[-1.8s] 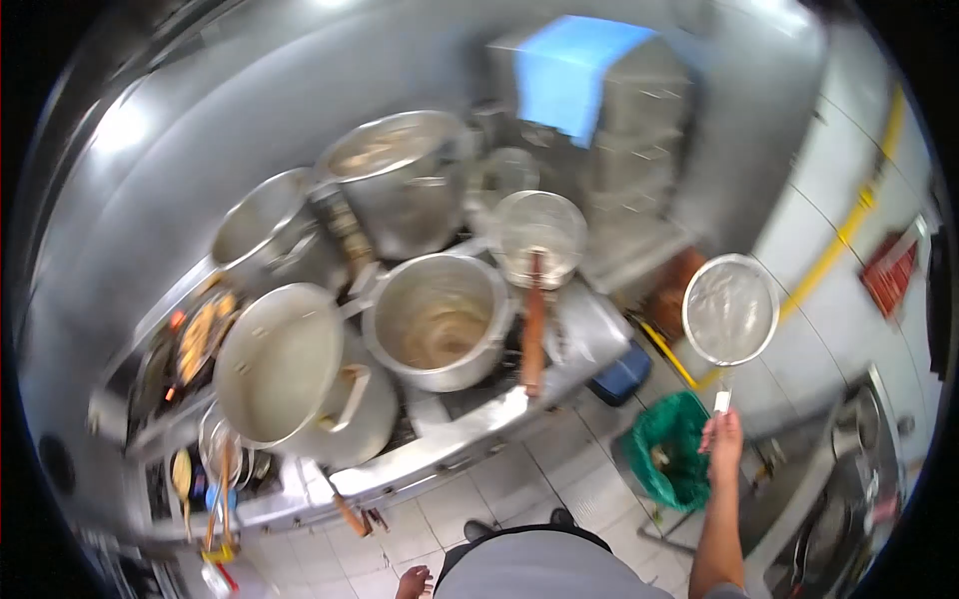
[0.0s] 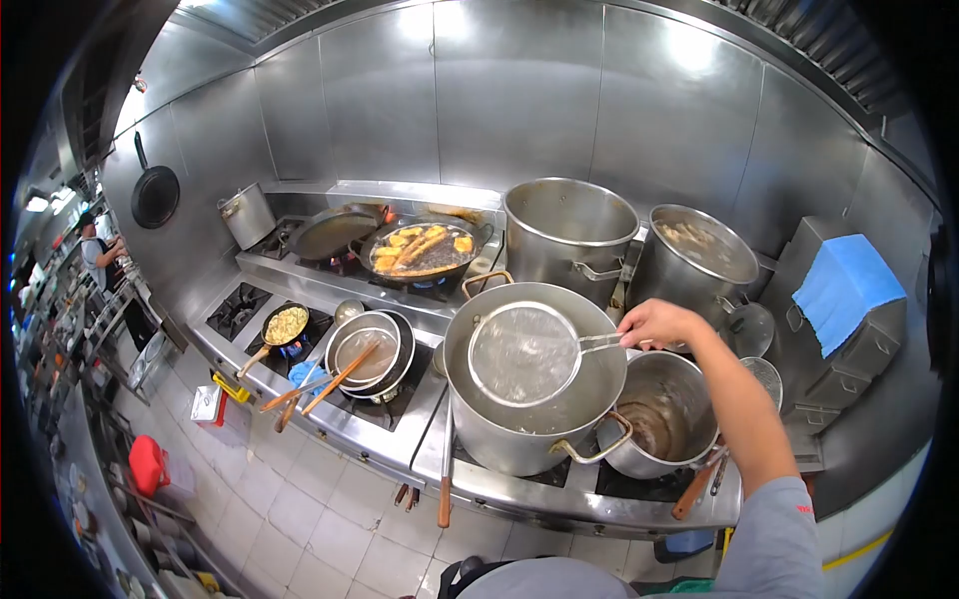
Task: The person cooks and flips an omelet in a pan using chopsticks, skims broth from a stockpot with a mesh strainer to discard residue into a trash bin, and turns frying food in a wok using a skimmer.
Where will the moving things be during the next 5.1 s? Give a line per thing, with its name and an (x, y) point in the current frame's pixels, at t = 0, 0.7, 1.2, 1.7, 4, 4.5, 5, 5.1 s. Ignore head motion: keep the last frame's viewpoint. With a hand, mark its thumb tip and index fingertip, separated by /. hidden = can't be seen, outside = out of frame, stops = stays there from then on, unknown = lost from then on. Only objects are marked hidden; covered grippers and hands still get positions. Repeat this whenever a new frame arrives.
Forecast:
fine mesh strainer with white handle: (529, 353) (558, 390) (549, 366) (539, 341) (588, 339) (554, 346) (518, 353) (531, 343)
right hand: (624, 341)/(620, 335) (614, 371)/(610, 356) unknown

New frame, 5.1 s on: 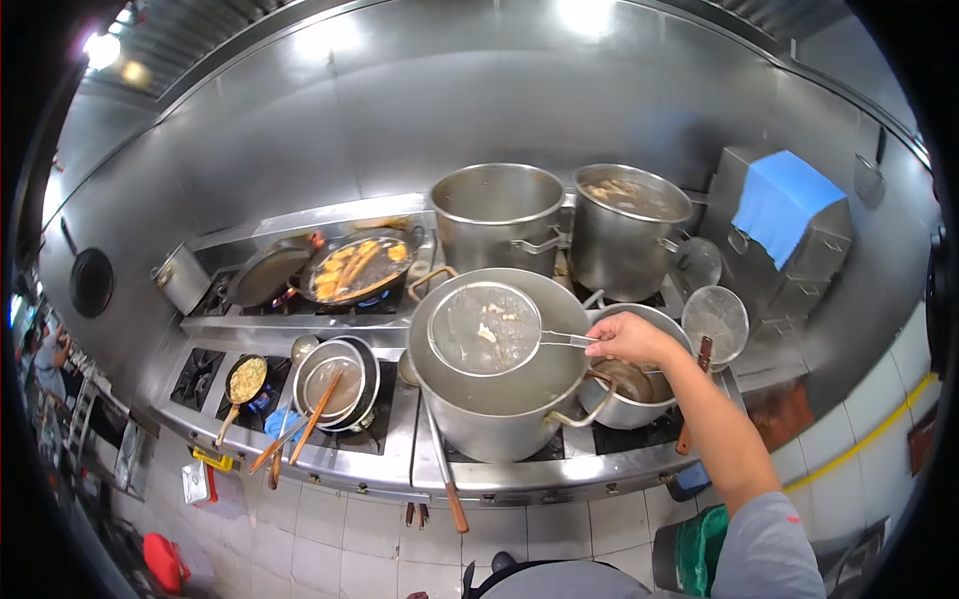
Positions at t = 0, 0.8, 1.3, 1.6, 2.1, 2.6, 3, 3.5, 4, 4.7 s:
fine mesh strainer with white handle: (490, 329) (749, 543) (755, 548) (729, 564) (740, 349) (714, 325) (714, 325) (714, 325) hidden hidden
left hand: (423, 594)/(424, 593) (484, 598)/(482, 598) outside outside outside outside outside outside outside (206, 556)/(213, 559)
right hand: (588, 353)/(588, 349) (751, 569)/(755, 561) (745, 584)/(750, 577) (721, 593)/(720, 590) (757, 419)/(753, 418) (657, 406)/(649, 389) (680, 401)/(672, 396) (263, 577)/(262, 564) (222, 434)/(231, 439) (257, 416)/(267, 416)

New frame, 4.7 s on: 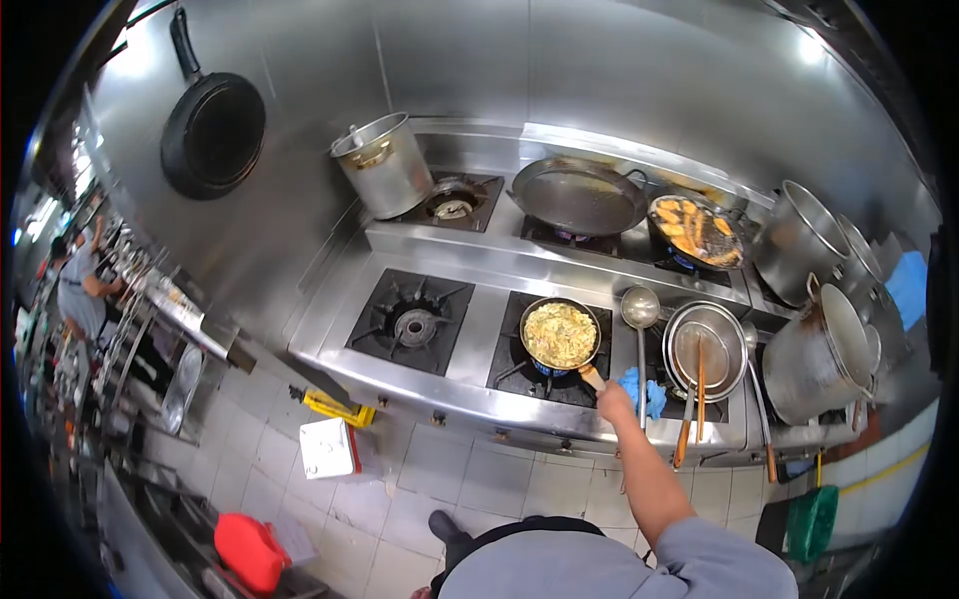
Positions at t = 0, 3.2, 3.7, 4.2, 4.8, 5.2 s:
long wooden chopstick: (700, 388) (700, 388) (704, 378) (571, 358) (535, 337) (539, 332)
long wooden chopstick: (704, 388) (704, 388) (708, 378) (579, 358) (605, 352) (596, 342)

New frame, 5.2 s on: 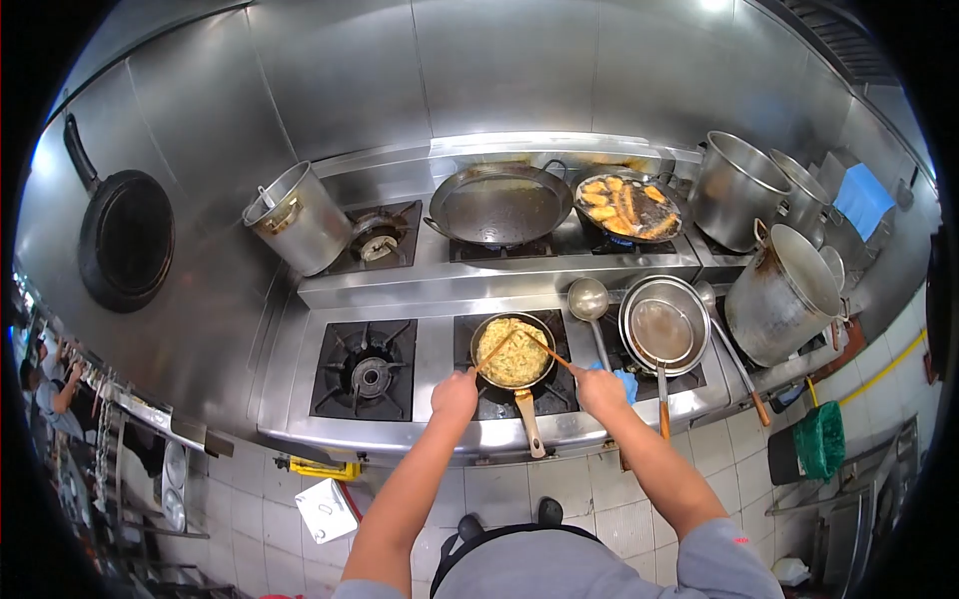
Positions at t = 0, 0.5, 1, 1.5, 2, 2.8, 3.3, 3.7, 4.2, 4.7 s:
long wooden chopstick: (490, 356) (499, 372) (489, 393) (486, 382) (489, 371) (471, 367) (479, 354) (466, 367) (467, 374) (460, 375)
long wooden chopstick: (550, 352) (561, 363) (563, 377) (549, 379) (547, 361) (543, 345) (550, 346) (533, 354) (552, 362) (529, 354)
left hand: (465, 384)/(471, 369) (468, 400)/(477, 387) (456, 419)/(468, 404) (448, 414)/(462, 398) (458, 402)/(468, 389) (444, 398)/(451, 386) (457, 382)/(460, 375) (435, 399)/(442, 388) (436, 404)/(444, 396) (429, 405)/(436, 394)
right hand: (583, 379)/(573, 364) (594, 385)/(581, 373) (606, 398)/(588, 385) (591, 395)/(573, 381) (582, 381)/(569, 367) (573, 363)/(562, 353) (585, 367)/(568, 353) (567, 372)/(554, 360) (588, 379)/(576, 369) (563, 372)/(552, 363)

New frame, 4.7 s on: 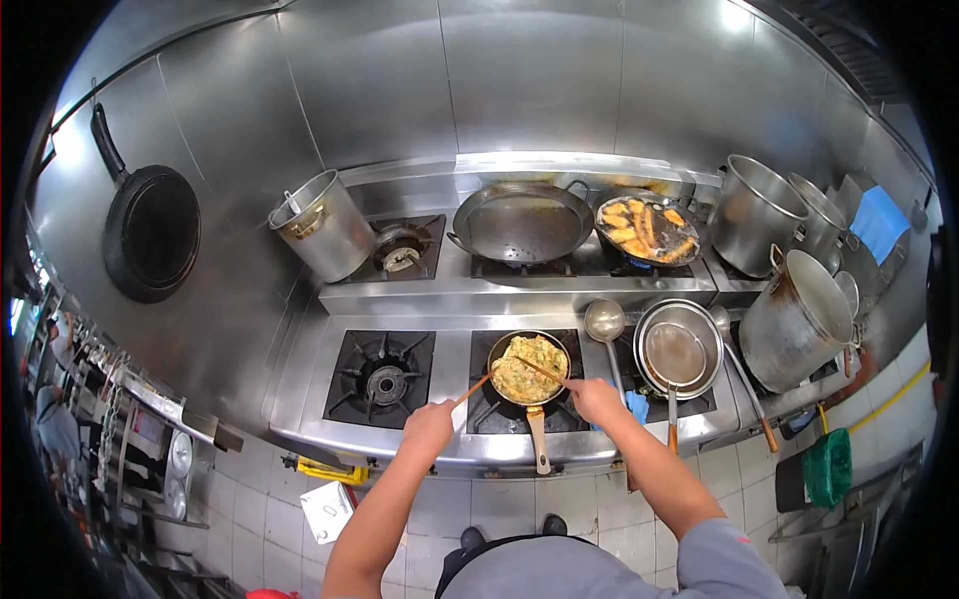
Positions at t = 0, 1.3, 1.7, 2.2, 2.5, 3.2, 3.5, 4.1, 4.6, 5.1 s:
long wooden chopstick: (475, 388) (478, 398) (487, 388) (493, 387) (489, 393) (472, 384) (509, 372) (505, 364) (525, 373) (527, 369)
long wooden chopstick: (544, 371) (548, 406) (565, 379) (558, 387) (558, 384) (555, 384) (571, 394) (583, 373) (596, 383) (589, 393)
left hand: (443, 416)/(450, 406) (445, 413)/(456, 405) (452, 412)/(464, 402) (459, 412)/(469, 402) (451, 410)/(460, 405) (439, 407)/(450, 399) (474, 398)/(483, 386) (481, 386)/(486, 379) (490, 397)/(498, 389) (495, 393)/(503, 384)
right hand: (576, 391)/(566, 381) (591, 420)/(574, 413) (601, 402)/(592, 391) (592, 407)/(582, 398) (590, 402)/(578, 393) (588, 397)/(579, 390) (596, 412)/(589, 400) (613, 392)/(599, 381) (621, 404)/(613, 393) (622, 408)/(608, 399)

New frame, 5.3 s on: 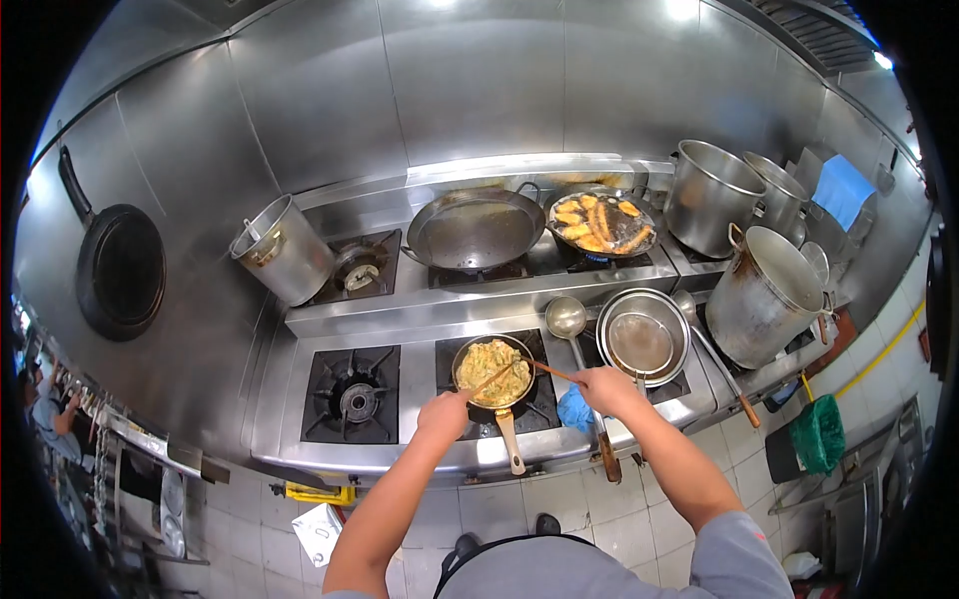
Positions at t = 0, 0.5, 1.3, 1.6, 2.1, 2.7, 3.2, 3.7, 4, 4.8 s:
long wooden chopstick: (489, 380) (486, 408) (469, 392) (466, 389) (465, 385) (446, 407) (460, 407) (449, 449) (406, 445) (398, 458)
long wooden chopstick: (554, 371) (554, 391) (535, 369) (539, 381) (535, 374) (548, 382) (449, 463) (439, 456) (397, 453) (389, 465)
steel ladle with wooden grip: (584, 376) (584, 376) (584, 376) (584, 376) (584, 376) (584, 376) (584, 376) (579, 392) (601, 346) (616, 266)
left hand: (456, 404)/(464, 394) (458, 427)/(465, 420) (438, 424)/(446, 415) (438, 414)/(444, 407) (439, 414)/(443, 405) (423, 438)/(429, 423) (460, 453)/(461, 442) (454, 493)/(459, 480) (424, 502)/(428, 488) (412, 514)/(418, 513)
right hand: (584, 384)/(573, 378) (585, 394)/(572, 391) (571, 385)/(558, 381) (570, 385)/(561, 382) (561, 385)/(552, 380) (573, 418)/(573, 407) (517, 491)/(523, 479) (577, 460)/(577, 449) (601, 441)/(602, 421) (628, 302)/(629, 303)

